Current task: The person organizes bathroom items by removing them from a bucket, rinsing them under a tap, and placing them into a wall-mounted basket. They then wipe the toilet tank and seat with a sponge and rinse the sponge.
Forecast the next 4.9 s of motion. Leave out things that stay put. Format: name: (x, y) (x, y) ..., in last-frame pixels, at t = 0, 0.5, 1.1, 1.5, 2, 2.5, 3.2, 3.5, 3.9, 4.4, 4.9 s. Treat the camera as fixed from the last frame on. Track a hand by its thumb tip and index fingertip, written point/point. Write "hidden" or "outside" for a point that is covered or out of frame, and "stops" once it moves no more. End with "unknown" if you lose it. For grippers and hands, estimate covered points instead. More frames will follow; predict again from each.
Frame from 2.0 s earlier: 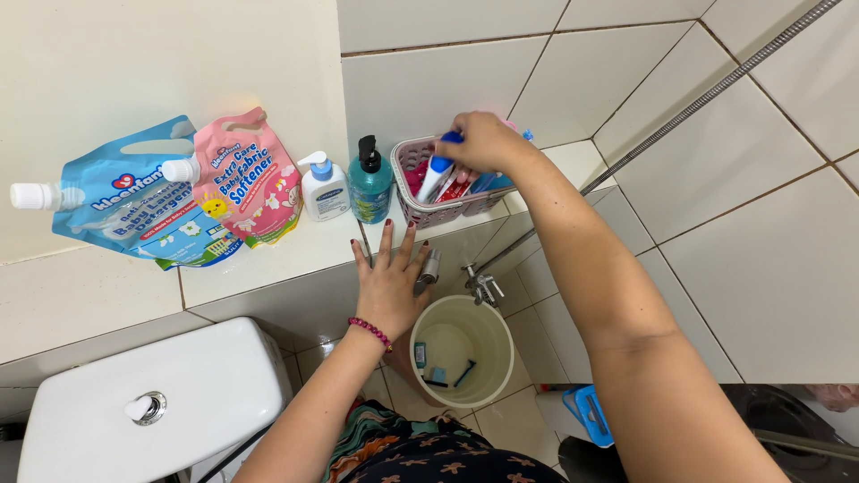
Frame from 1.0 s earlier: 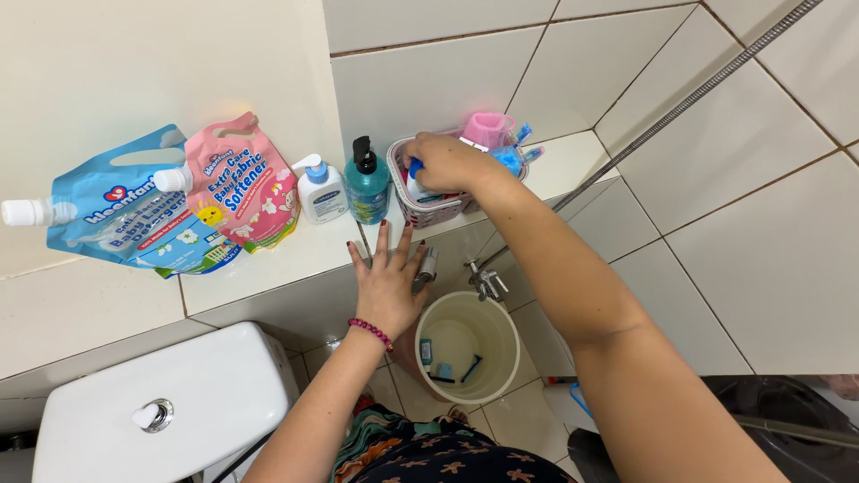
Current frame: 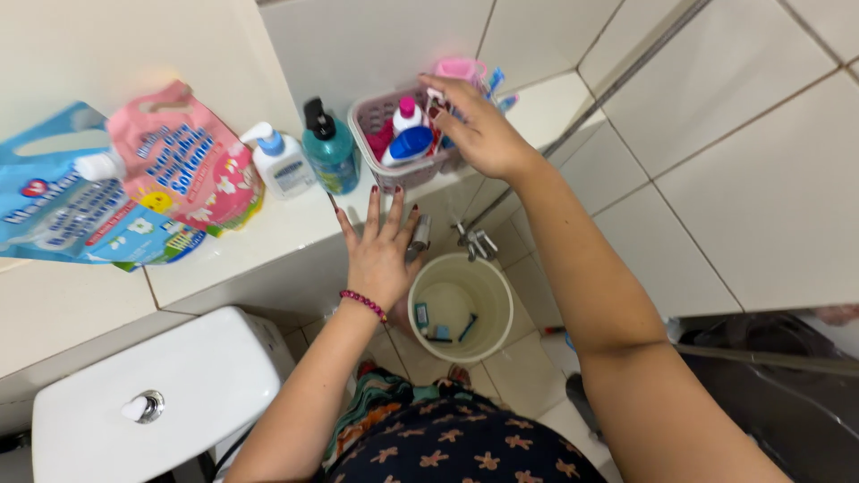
chrome bidet sprayer with black hose: (420, 237) (456, 298) (459, 315) (422, 362) outside (120, 398) (236, 323) (217, 329) (191, 328) (204, 316) (204, 316)
left hand: (421, 259)/(416, 212) (456, 304)/(465, 271) (461, 320)/(463, 290) (417, 371)/(408, 350) outside outside (114, 375)/(110, 371) (154, 360)/(142, 354) (164, 345)/(146, 338) (365, 323)/(364, 305) (445, 325)/(440, 318)
right hand: (437, 116)/(424, 74) (495, 288)/(499, 265) (466, 311)/(460, 301) (414, 349)/(411, 349) outside (100, 419)/(100, 403) (250, 308)/(251, 310) (259, 307)/(261, 303) (372, 323)/(368, 320) (461, 324)/(465, 313) (467, 317)/(474, 311)

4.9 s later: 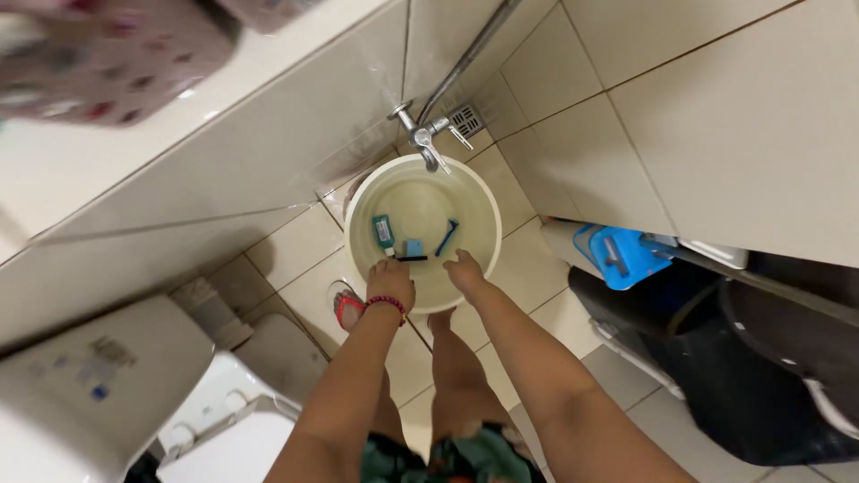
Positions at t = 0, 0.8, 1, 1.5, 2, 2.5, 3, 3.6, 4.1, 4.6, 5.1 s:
small teal bottle with white cap: (384, 233) (384, 233) (384, 233) (381, 218) (410, 232) (411, 249) (239, 165) hidden outside hidden hidden
blue razor: (446, 237) (446, 237) (428, 227) (430, 224) (433, 221) (472, 247) (471, 198) hidden hidden hidden hidden
slim black stick: (412, 259) (412, 259) (415, 238) (410, 231) (413, 219) (400, 234) (105, 111) hidden hidden hidden hidden
small flat light-blue item: (413, 247) (413, 247) (413, 247) (409, 246) (429, 234) (456, 232) (405, 181) hidden hidden hidden hidden
left hand: (410, 284)/(403, 271) (414, 266)/(405, 257) (404, 245)/(399, 241) (401, 238)/(402, 225) (398, 233)/(398, 224) (417, 265)/(397, 249) (251, 235)/(71, 197) unknown
right hand: (446, 263)/(458, 249) (436, 235)/(445, 230) (425, 238)/(428, 227) (408, 253)/(418, 229) (426, 235)/(433, 230) (467, 251)/(469, 236) (425, 217)/(435, 144) unknown

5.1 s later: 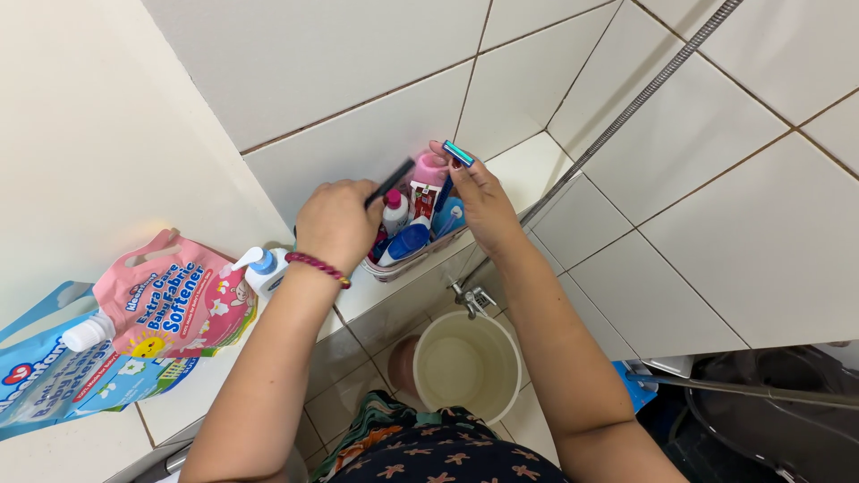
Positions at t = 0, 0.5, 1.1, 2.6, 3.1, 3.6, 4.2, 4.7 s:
blue razor: (454, 161) (392, 195) (385, 206) hidden hidden hidden hidden hidden
slim black stick: (389, 182) (382, 218) hidden hidden hidden hidden hidden hidden
cream plastic bucket: (467, 369) (467, 369) (467, 369) (493, 399) outside outside outside outside
left hand: (379, 203)/(376, 200) (364, 215)/(367, 216) (432, 261)/(426, 250) (459, 415)/(449, 408) outside outside outside outside
right hand: (454, 162)/(434, 151) (387, 210)/(385, 196) (462, 226)/(468, 225) (529, 443)/(534, 436) outside outside outside outside

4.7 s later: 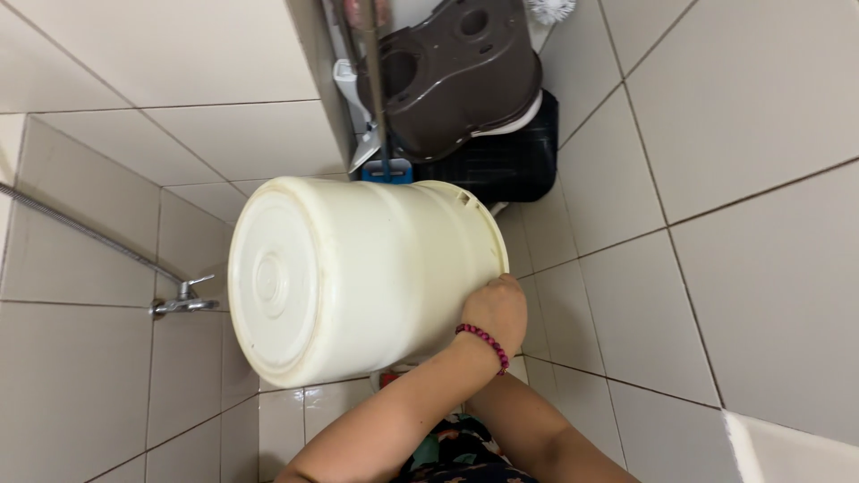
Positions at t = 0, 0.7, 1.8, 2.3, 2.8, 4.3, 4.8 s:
cream plastic bucket: (365, 279) (328, 272) (240, 259) (251, 265) stops
pink plastic stool: (261, 358) (261, 358) (269, 343) (267, 382) (276, 457) outside outside
yellow and green sponge: (326, 277) (326, 277) (326, 277) (326, 277) (326, 277) (341, 324) (312, 273)
left hand: (506, 302)/(498, 292) (300, 332)/(284, 330) (299, 315)/(257, 318) (296, 382)/(259, 360) (294, 449)/(257, 432) (308, 341)/(299, 339) (313, 308)/(295, 299)
right hand: (423, 299)/(433, 286) (392, 297)/(401, 276) (287, 269)/(294, 254) (299, 327)/(307, 312) (297, 371)/(297, 360) (332, 321)/(330, 320) (287, 255)/(278, 270)

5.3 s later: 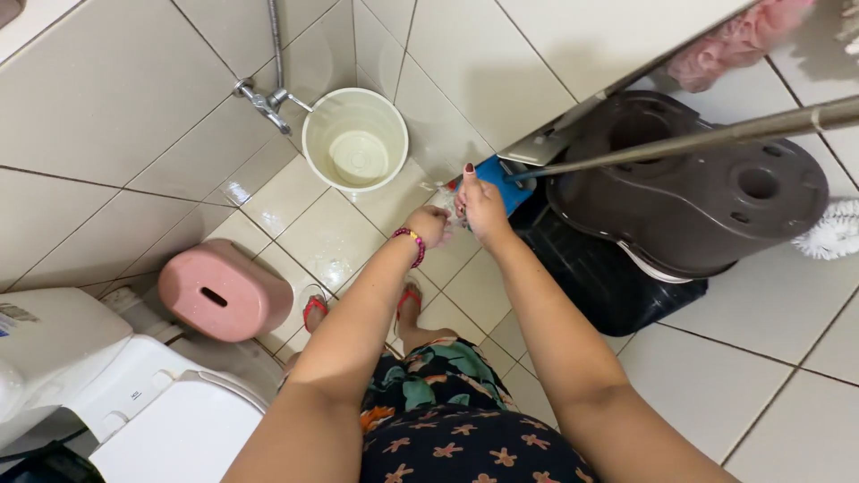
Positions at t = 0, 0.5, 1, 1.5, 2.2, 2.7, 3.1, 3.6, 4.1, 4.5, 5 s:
yellow and green sponge: (458, 208) (429, 219) (404, 229) (64, 382) outside outside outside outside hidden hidden hidden
left hand: (445, 216)/(453, 215) (478, 219)/(476, 213) (403, 270)/(383, 249) outside/(28, 414) outside outside outside outside outside outside outside
right hand: (472, 166)/(466, 203) (495, 190)/(491, 223) (386, 246)/(397, 214) (1, 458)/(6, 420) outside outside outside outside outside outside outside

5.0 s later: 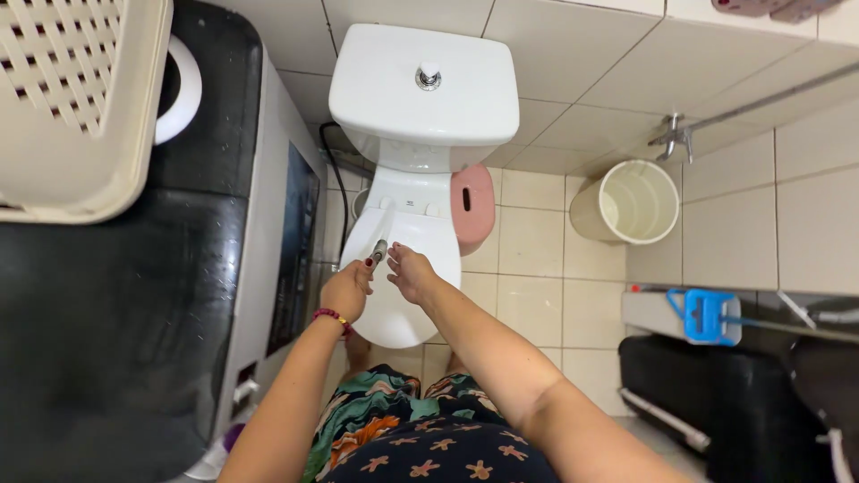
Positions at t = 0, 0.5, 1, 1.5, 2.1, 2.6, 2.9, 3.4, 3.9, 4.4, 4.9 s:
chrome bidet sprayer with black hose: (376, 255) (359, 221) (380, 214) (421, 241) (448, 333) (445, 457) (442, 385) outside (487, 364) (474, 454) (498, 307)
left hand: (368, 259)/(369, 281) (344, 216)/(344, 242) (369, 213)/(365, 236) (416, 246)/(405, 258) (458, 341)/(434, 340) (458, 477)/(438, 451) (455, 408)/(433, 391) outside (496, 387)/(470, 381) (481, 465)/(471, 443) (502, 324)/(487, 318)
right hand: (398, 247)/(393, 245) (390, 219)/(388, 217) (406, 222)/(419, 204) (430, 265)/(449, 253) (450, 340)/(468, 331) (429, 425)/(442, 422) (427, 424)/(451, 414) (419, 478)/outside (458, 451)/(491, 453) (462, 441)/(490, 459) (468, 389)/(503, 398)

